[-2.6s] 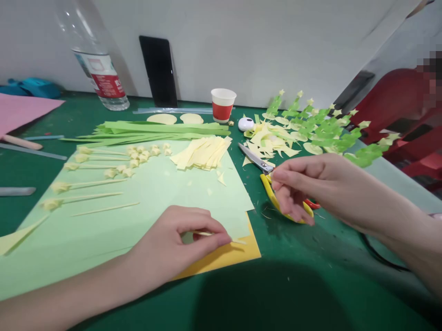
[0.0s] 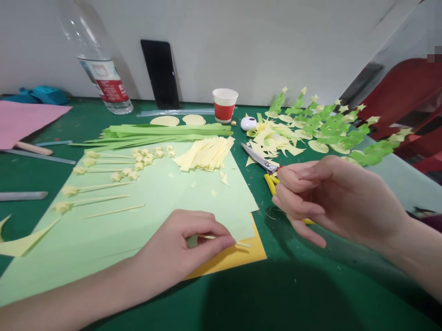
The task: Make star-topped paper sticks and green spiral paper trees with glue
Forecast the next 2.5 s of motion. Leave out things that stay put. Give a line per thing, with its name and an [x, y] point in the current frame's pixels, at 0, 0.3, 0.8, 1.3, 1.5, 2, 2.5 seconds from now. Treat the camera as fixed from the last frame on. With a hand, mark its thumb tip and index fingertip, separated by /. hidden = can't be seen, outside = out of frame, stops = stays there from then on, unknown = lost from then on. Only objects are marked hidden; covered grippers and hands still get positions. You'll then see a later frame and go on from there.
right hand: [287, 176]/[324, 196] [269, 178]/[282, 194] [270, 179]/[285, 196] [263, 163]/[287, 183] [265, 167]/[266, 172] [267, 167]/[283, 178] [264, 172]/[294, 193]

